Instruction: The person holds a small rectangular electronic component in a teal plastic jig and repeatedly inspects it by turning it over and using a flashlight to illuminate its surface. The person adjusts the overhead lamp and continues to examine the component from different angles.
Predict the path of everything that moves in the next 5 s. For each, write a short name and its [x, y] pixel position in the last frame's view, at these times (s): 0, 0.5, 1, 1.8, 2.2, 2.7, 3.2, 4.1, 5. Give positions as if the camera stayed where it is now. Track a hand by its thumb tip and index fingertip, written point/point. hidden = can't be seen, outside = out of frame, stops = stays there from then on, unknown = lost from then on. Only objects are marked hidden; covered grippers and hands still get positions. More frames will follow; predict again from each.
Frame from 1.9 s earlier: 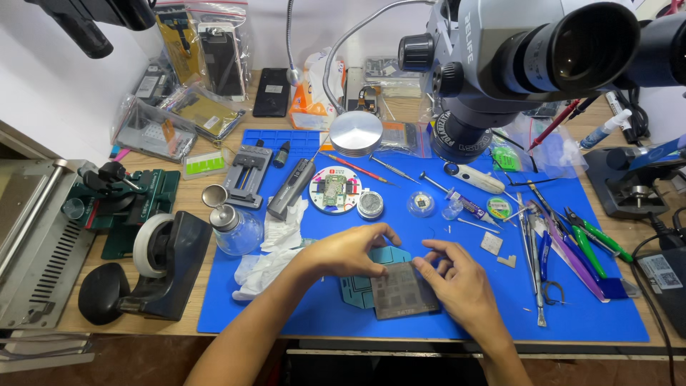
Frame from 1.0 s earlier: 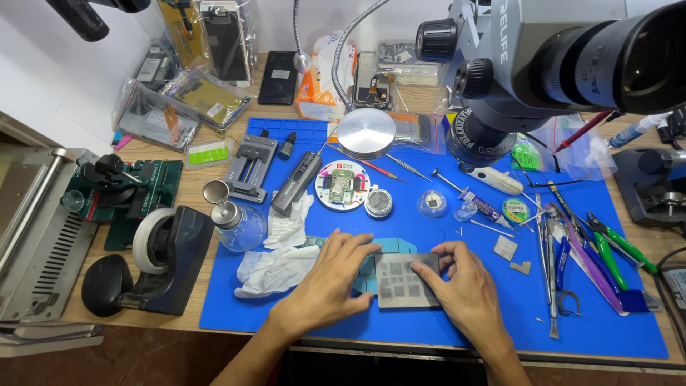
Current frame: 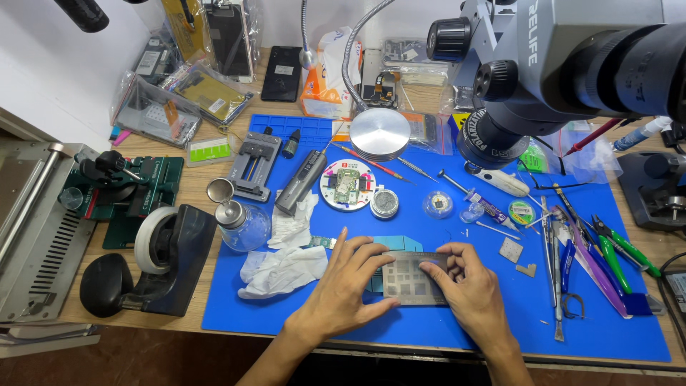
rectangular metal reballing stencil: [414, 279] [415, 277] [415, 277] [414, 277] [413, 278] [415, 279] [421, 275] [418, 230] [409, 228]
left hand: [400, 307]/[394, 265] [402, 315]/[394, 278] [401, 312]/[401, 275] [402, 309]/[402, 271] [401, 279]/[387, 256] [400, 270]/[392, 244] [404, 272]/[399, 246] [407, 247]/[401, 243] [391, 243]/[395, 237]
right hand: [426, 273]/[438, 259] [429, 266]/[428, 255] [427, 266]/[427, 253] [413, 264]/[425, 257] [414, 266]/[426, 257] [413, 269]/[427, 256] [416, 273]/[420, 240] [413, 252]/[420, 230] [409, 240]/[416, 245]

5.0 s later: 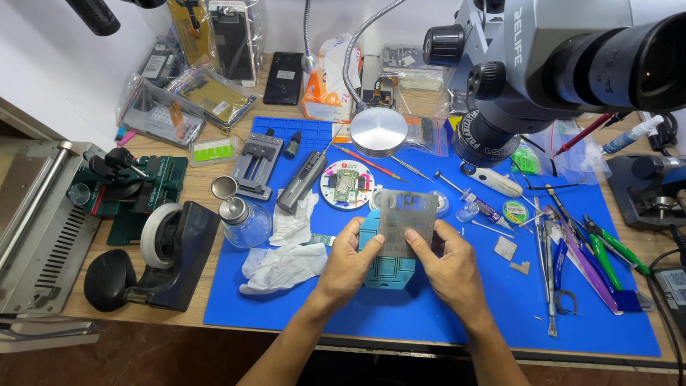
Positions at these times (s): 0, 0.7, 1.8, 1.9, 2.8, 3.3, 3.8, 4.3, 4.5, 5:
rectangular metal reballing stencil: [406, 224] [407, 226] [404, 232] [405, 231] [401, 232] [409, 238] [403, 227] [405, 232] [405, 232] [397, 231]
left hand: [389, 237]/[393, 232] [380, 238]/[389, 231] [388, 242]/[385, 245] [390, 243]/[385, 246] [384, 249]/[378, 245] [389, 253]/[384, 252] [387, 244]/[384, 244] [386, 246]/[386, 242] [383, 249]/[382, 244] [382, 248]/[377, 246]
right hand: [406, 235]/[413, 241] [412, 244]/[412, 242] [394, 243]/[405, 239] [394, 242]/[405, 237] [386, 246]/[402, 240] [426, 249]/[432, 230] [402, 249]/[407, 227] [393, 246]/[404, 241] [392, 243]/[403, 236] [476, 216]/[477, 210]

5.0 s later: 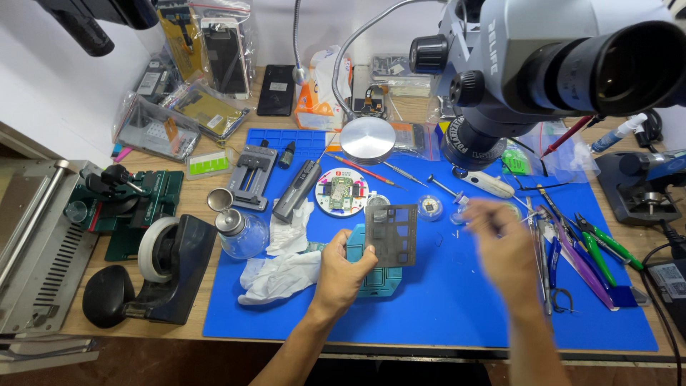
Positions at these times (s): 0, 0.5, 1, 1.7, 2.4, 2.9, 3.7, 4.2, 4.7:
white handheld magnifier flashlight: [483, 182] [498, 180] [441, 270] [402, 269] stops
right hand: [467, 218]/[468, 213] [487, 189]/[498, 178] [429, 295]/[440, 256] [392, 283]/[407, 262] stops

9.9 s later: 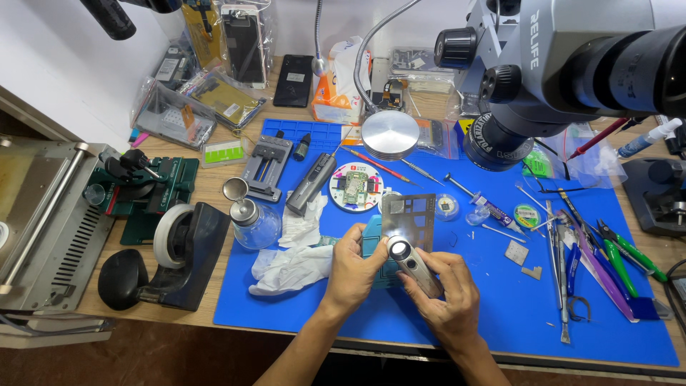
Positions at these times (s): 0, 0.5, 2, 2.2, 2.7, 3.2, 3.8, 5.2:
rectangular metal reballing stencil: [408, 224] [409, 224] [410, 225] [410, 225] [403, 224] [392, 226] [401, 237] [425, 290]
teal plastic jig: [385, 252] [386, 252] [386, 253] [386, 253] [386, 251] [380, 255] [382, 263] [392, 270]
white handheld magnifier flashlight: [414, 267] [414, 266] [413, 265] [413, 265] [427, 264] [467, 259] [532, 225] [542, 204]
left hand: [390, 244]/[388, 242] [390, 244]/[389, 242] [392, 245]/[389, 243] [392, 245]/[388, 243] [386, 242]/[384, 237] [379, 243]/[377, 241] [384, 248]/[386, 240] [408, 269]/[408, 246]
right hand: [404, 281]/[421, 258] [404, 280]/[421, 257] [402, 279]/[421, 256] [402, 280]/[420, 256] [414, 279]/[433, 258] [450, 265]/[476, 256] [521, 233]/[540, 222] [416, 275]/[411, 245]

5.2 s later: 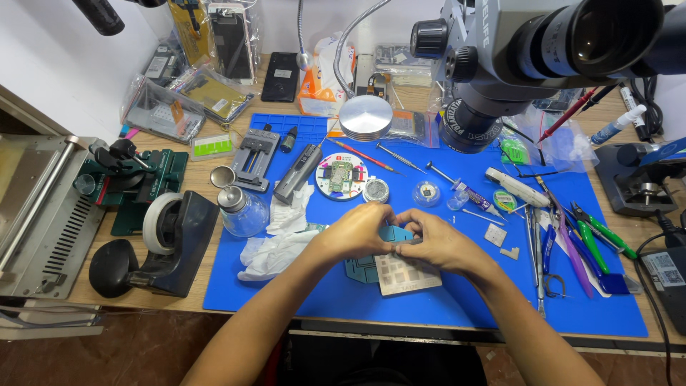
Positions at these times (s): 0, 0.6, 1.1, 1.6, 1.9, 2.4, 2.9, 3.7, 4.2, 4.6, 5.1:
rectangular metal reballing stencil: [407, 271] [408, 268] [407, 269] [407, 264] [408, 265] [407, 265] [405, 263] [406, 262] [414, 253] [420, 247] [421, 243]
teal plastic jig: [377, 255] [381, 251] [380, 251] [378, 254] [378, 254] [378, 254] [378, 254] [378, 254] [387, 242] [393, 238] [393, 235]
round silver gooseneck lamp: [366, 117] [366, 117] [366, 117] [366, 117] [370, 120] [388, 164] [403, 161] [390, 162] stops
left hand: [392, 253]/[392, 232] [378, 263]/[385, 260] [374, 261]/[385, 247] [380, 156]/[366, 108] [367, 148]/[392, 109] [379, 191]/[393, 159] [402, 187]/[412, 140] [384, 280]/[381, 240] [384, 284]/[384, 234] [390, 275]/[386, 238] [392, 269]/[385, 234]
right hand: [400, 260]/[396, 232] [396, 258]/[401, 228] [397, 259]/[402, 235] [401, 256]/[401, 236] [404, 251]/[401, 236] [402, 249]/[401, 234] [397, 244]/[399, 229] [448, 248]/[441, 239] [453, 250]/[449, 238] [461, 250]/[455, 241] [460, 253]/[456, 244]

